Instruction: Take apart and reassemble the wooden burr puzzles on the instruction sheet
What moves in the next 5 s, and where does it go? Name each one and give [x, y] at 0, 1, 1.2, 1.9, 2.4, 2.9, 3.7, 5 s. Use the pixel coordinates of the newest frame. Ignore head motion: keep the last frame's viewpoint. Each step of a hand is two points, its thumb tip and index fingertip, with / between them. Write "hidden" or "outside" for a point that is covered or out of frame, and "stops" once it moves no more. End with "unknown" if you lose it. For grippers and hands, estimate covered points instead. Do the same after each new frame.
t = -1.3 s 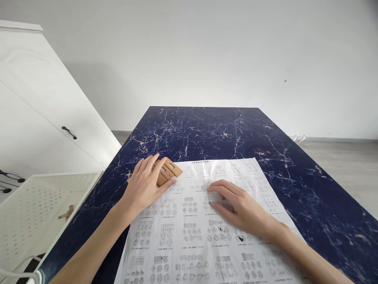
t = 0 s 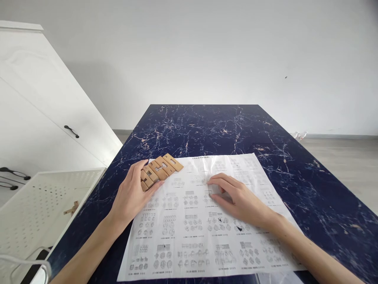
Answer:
flat wooden piece with closed slot: [174, 163] [174, 163] [174, 163] [174, 163] [174, 163] [174, 163] [180, 161] [218, 180]
flat notched wooden piece marked 1: [165, 166] [165, 166] [165, 166] [165, 166] [165, 166] [165, 166] [173, 162] [205, 176]
flat notched wooden piece marked 3: [158, 170] [158, 170] [158, 170] [158, 170] [158, 170] [158, 170] hidden [196, 170]
left hand: [162, 180]/[149, 161] [161, 183]/[146, 163] [161, 183]/[146, 164] [168, 180]/[152, 158] [174, 173]/[161, 154] [180, 169]/[169, 152] [192, 175]/[177, 155] [191, 182]/[190, 169]
right hand: [215, 194]/[206, 187] [215, 195]/[205, 187] [215, 195]/[206, 188] [215, 195]/[207, 188] [215, 194]/[208, 186] [215, 193]/[208, 185] [215, 192]/[208, 185] [217, 192]/[212, 168]

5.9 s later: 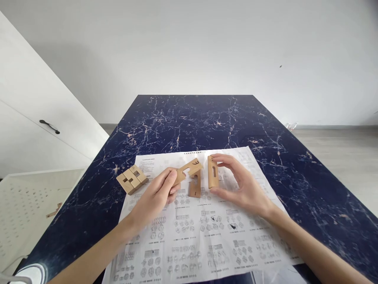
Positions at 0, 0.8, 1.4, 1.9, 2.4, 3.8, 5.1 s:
flat wooden piece with closed slot: [213, 172] [214, 177] [209, 188] [208, 188] [209, 189] [203, 200] [201, 202]
flat notched wooden piece marked 3: [187, 170] [196, 182] [202, 188] [202, 188] [203, 187] [212, 195] [212, 199]
left hand: [180, 171]/[174, 189] [189, 180]/[181, 198] [193, 186]/[188, 202] [193, 186]/[188, 202] [193, 185]/[189, 202] [197, 190]/[205, 199] [195, 189]/[196, 208]
right hand: [210, 188]/[211, 161] [217, 206]/[216, 161] [210, 223]/[206, 167] [209, 221]/[208, 172] [208, 220]/[210, 172] [200, 232]/[205, 185] [197, 235]/[205, 185]

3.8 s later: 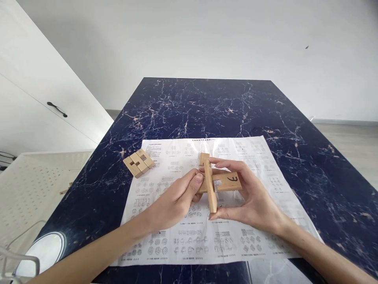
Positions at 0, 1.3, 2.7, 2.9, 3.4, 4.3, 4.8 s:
flat wooden piece with closed slot: [210, 186] [208, 188] [209, 185] [208, 185] [208, 186] [208, 186] [179, 151]
flat notched wooden piece marked 3: [221, 181] [221, 185] [223, 178] [222, 178] [222, 179] [221, 179] [185, 144]
left hand: [206, 175]/[214, 186] [204, 174]/[204, 193] [207, 173]/[220, 180] [206, 173]/[220, 182] [206, 175]/[215, 185] [207, 174]/[214, 185] [177, 148]/[176, 167]
right hand: [208, 217]/[216, 170] [205, 220]/[216, 170] [208, 217]/[216, 167] [209, 218]/[216, 166] [209, 219]/[216, 167] [208, 218]/[216, 168] [208, 185]/[206, 161]

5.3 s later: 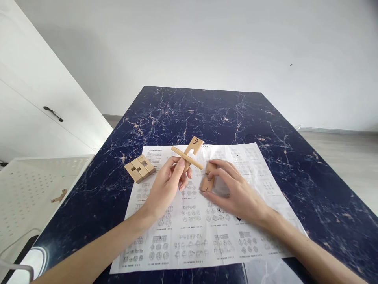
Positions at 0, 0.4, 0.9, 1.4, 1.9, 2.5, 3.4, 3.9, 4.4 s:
flat wooden piece with closed slot: [187, 158] [188, 159] [197, 173] [196, 169] [197, 172] [204, 193] [207, 202] [211, 202] [214, 195]
flat notched wooden piece marked 1: [209, 178] [219, 168] [214, 189] [208, 196] [208, 200] [204, 195] [203, 190] [205, 188] [208, 181]
flat notched wooden piece marked 3: [191, 152] [193, 153] [196, 174] [192, 183] [188, 185] [192, 190] [196, 195] [199, 199] [201, 191]
left hand: [187, 159]/[189, 171] [188, 160]/[189, 174] [198, 166]/[196, 188] [204, 172]/[194, 192] [200, 172]/[188, 193] [203, 177]/[198, 199] [206, 181]/[199, 206] [204, 181]/[194, 208] [204, 178]/[195, 200]
right hand: [206, 192]/[207, 177] [214, 184]/[223, 160] [211, 208]/[224, 180] [211, 211]/[209, 198] [212, 210]/[208, 201] [213, 208]/[211, 195] [212, 205]/[209, 192] [213, 199]/[210, 189] [218, 192]/[213, 189]

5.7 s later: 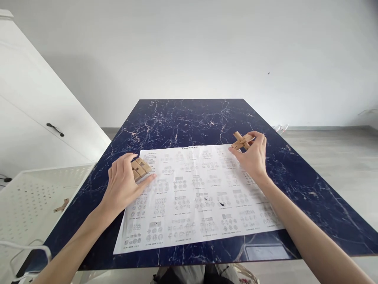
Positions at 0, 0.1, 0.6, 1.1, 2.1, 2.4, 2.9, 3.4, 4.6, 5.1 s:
notched square wooden bar marked 2: [144, 165] [144, 166] [152, 165] [200, 167] [219, 151] [218, 153] [211, 151] [205, 153] [193, 168] [192, 167]
notched square wooden bar: [138, 169] [138, 169] [146, 167] [194, 168] [191, 165] [191, 165] [191, 165] [191, 165] hidden hidden
notched square wooden bar marked 1: [135, 175] [134, 174] [141, 172] [190, 172] [172, 155] [174, 158] [180, 156] [181, 155] [191, 162] [192, 163]
left hand: [155, 175]/[139, 156] [153, 174]/[138, 157] [158, 172]/[148, 158] [205, 181]/[199, 158] [165, 144]/[179, 162] [175, 150]/[183, 163] [184, 163]/[188, 166] [187, 162]/[193, 164] [194, 174]/[200, 164] [195, 175]/[199, 164]
right hand: [232, 148]/[247, 135] [232, 148]/[248, 137] [232, 145]/[243, 132] [203, 174]/[199, 160] [226, 140]/[219, 157] [220, 145]/[215, 160] [213, 151]/[204, 157] [211, 154]/[204, 161] [198, 178]/[199, 173] [199, 179]/[201, 176]

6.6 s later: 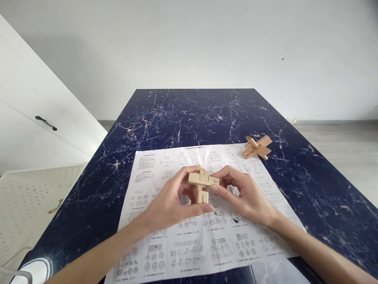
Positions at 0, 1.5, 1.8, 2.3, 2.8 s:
notched square wooden bar marked 2: [204, 181] [187, 161] [186, 161] [192, 164] [194, 166]
notched square wooden bar marked 1: [203, 191] [189, 169] [188, 168] [193, 172] [195, 174]
left hand: [213, 210]/[206, 174] [201, 178]/[186, 154] [201, 179]/[186, 154] [205, 183]/[191, 159] [207, 187]/[194, 160]
right hand: [210, 187]/[210, 184] [218, 186]/[212, 159] [212, 192]/[213, 163] [215, 182]/[221, 159] [231, 157]/[222, 160]

